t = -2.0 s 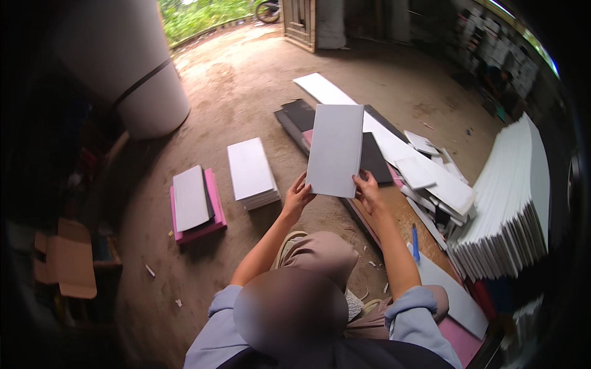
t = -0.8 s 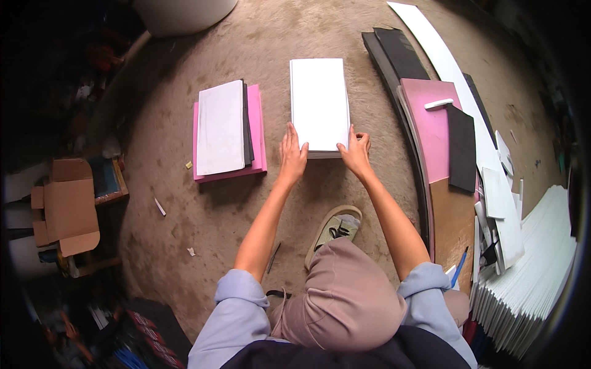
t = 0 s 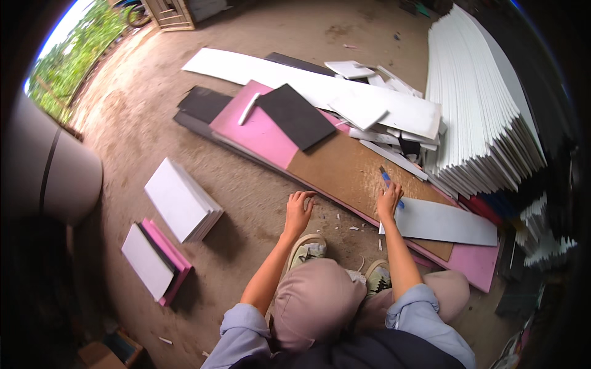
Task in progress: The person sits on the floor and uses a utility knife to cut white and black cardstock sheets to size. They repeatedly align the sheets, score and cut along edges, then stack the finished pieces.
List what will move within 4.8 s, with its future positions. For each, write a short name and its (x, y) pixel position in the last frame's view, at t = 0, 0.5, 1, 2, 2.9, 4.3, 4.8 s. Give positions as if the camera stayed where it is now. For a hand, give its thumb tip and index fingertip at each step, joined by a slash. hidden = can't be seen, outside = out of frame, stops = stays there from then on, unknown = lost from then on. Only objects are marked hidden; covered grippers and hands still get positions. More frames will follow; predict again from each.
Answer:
long white strip: (440, 222) (441, 220) (436, 203) (389, 183) (428, 195) stops
black template sheet: (295, 116) (295, 116) (295, 116) (296, 117) (373, 186) (366, 186) (351, 174)
blue utility knife: (390, 184) (434, 195) (444, 207) (372, 173) (426, 204) (428, 209) (428, 209)
left hand: (313, 200)/(314, 194) (383, 239)/(399, 214) (367, 196)/(388, 187) (301, 142)/(290, 143) (346, 150)/(339, 149) (317, 174)/(316, 157) (315, 171)/(314, 156)
right hand: (383, 189)/(387, 181) (430, 202)/(436, 198) (439, 214)/(445, 211) (372, 184)/(378, 177) (423, 214)/(434, 208) (398, 193)/(413, 188) (388, 186)/(403, 181)

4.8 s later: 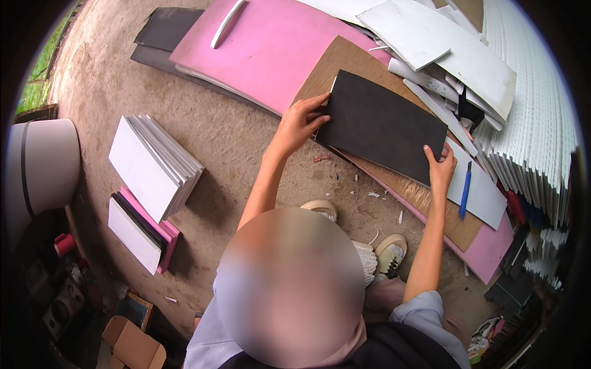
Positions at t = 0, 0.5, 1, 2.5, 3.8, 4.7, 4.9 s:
black template sheet: (382, 126) (384, 127) (394, 132) (412, 137) (401, 138) (406, 134) (404, 132)
blue utility knife: (465, 190) (465, 190) (465, 190) (455, 164) (414, 200) (432, 170) (426, 193)
left hand: (329, 118)/(328, 94) (326, 121)/(340, 106) (323, 145)/(341, 109) (404, 181)/(431, 144) (403, 178)/(430, 144) (404, 183)/(430, 145) unknown
right hand: (425, 147)/(444, 143) (430, 152)/(441, 145) (433, 155)/(437, 146) (447, 164)/(449, 165) (409, 207)/(413, 202) (432, 145)/(435, 146) (426, 165)/(429, 165)

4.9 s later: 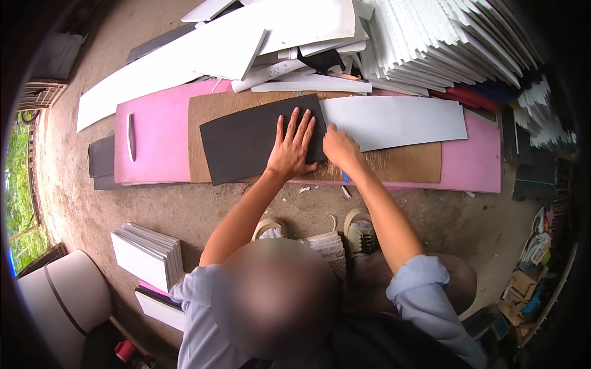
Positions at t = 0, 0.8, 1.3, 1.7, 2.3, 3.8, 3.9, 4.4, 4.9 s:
long white strip: (369, 122) (369, 122) (335, 127) (334, 129) (340, 123) (343, 120) (405, 126) stops
white sheet with creased end: hidden hidden hidden hidden hidden hidden (245, 150) (230, 133) (182, 137)
black template sheet: (262, 137) (256, 133) (182, 106) (173, 104) stops
blue utility knife: (340, 161) (359, 154) (336, 127) (341, 127) (355, 134) (337, 159) (333, 160) (323, 163) (329, 110)
right hand: (326, 136)/(334, 133) (351, 142)/(356, 145) (333, 120)/(340, 119) (337, 121)/(342, 121) (352, 133)/(356, 129) (328, 147)/(334, 133) (325, 149)/(331, 137) (313, 151)/(316, 151) (337, 113)/(338, 103)

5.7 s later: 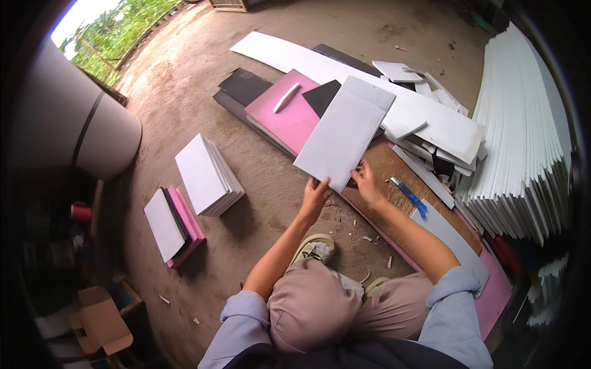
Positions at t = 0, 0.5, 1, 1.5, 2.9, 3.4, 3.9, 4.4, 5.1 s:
long white strip: (454, 243) (454, 243) (454, 243) (454, 243) (454, 243) (440, 252) (445, 249) (419, 195) (401, 195)
white sheet with creased end: (344, 132) (185, 173) (156, 233) (157, 226) (163, 222) stops
black template sheet: (321, 97) (321, 97) (321, 97) (321, 97) (321, 97) (321, 97) (321, 97) (321, 97) (341, 111)
blue utility knife: (409, 196) (409, 196) hidden hidden (408, 193) (455, 224) (460, 245) (455, 211) (402, 192)
left hand: (325, 177)/(321, 171) (197, 213)/(191, 208) (171, 253)/(164, 258) (186, 241)/(164, 242) (345, 200)/(349, 194) (391, 218)/(398, 206) (413, 229)/(428, 204) (355, 171)/(360, 168) (351, 141)/(328, 144)
right hand: (350, 168)/(351, 162) (220, 193)/(225, 172) (184, 236)/(185, 225) (186, 238)/(181, 223) (418, 210)/(421, 199) (451, 235)/(457, 233) (453, 256)/(461, 255) (452, 225)/(461, 219) (399, 207)/(408, 205)

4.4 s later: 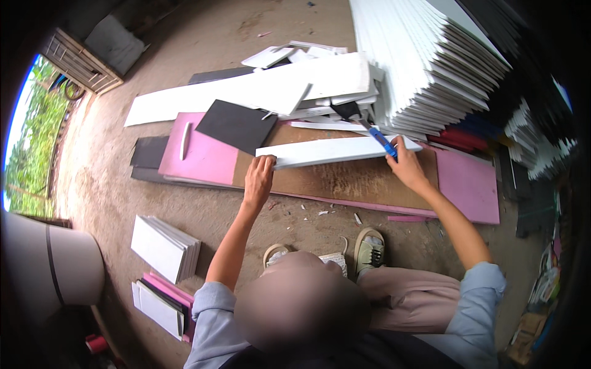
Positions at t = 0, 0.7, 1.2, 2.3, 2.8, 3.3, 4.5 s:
long white strip: (338, 149) (323, 158) (374, 151) stops
black template sheet: (236, 125) (239, 123) (226, 114) (307, 158) stops
blue utility knife: (382, 141) (327, 155) (325, 154) (373, 150) (373, 150) (373, 150) (370, 155)
left hand: (272, 167)/(274, 161) (261, 143)/(245, 157) (214, 133)/(211, 132) (265, 168)/(261, 159) (268, 171)/(263, 160) (265, 174)/(260, 162) (341, 185)/(343, 150)
right hand: (389, 154)/(394, 144) (335, 170)/(342, 163) (334, 170)/(339, 162) (361, 161)/(366, 153) (360, 165)/(365, 155) (358, 165)/(362, 155) (367, 163)/(375, 156)

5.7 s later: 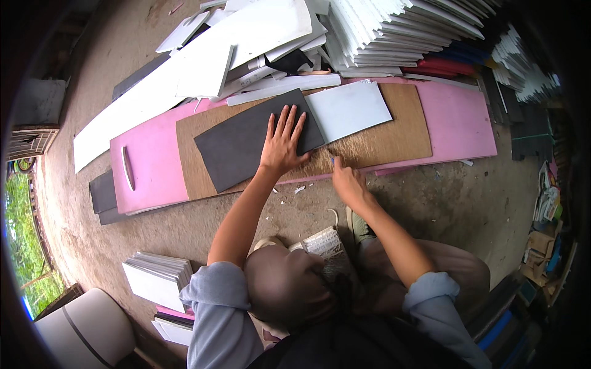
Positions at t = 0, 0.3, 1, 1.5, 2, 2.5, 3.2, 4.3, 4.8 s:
long white strip: (342, 112) (342, 112) (342, 112) (342, 112) (302, 123) (294, 132) (272, 162) (265, 170) (268, 170)
black template sheet: (259, 139) (253, 139) (254, 139) (252, 140) (232, 139) (169, 127) (158, 142) stops
blue utility knife: (333, 162) (330, 138) (324, 135) (357, 161) (306, 96) (320, 94) (324, 101) (299, 161) (300, 161)
left hand: (309, 153)/(305, 113) (305, 156)/(298, 114) (308, 158)/(301, 115) (307, 153)/(298, 112) (299, 152)/(294, 124) (210, 150)/(209, 137) (250, 148)/(245, 135) (280, 143)/(277, 134) (278, 146)/(278, 133)
right hand: (337, 171)/(339, 162) (330, 147)/(337, 139) (319, 132)/(322, 129) (340, 157)/(350, 163) (310, 115)/(310, 95) (322, 118)/(315, 88) (306, 98)/(317, 84) (296, 158)/(305, 144) (296, 158)/(306, 151)

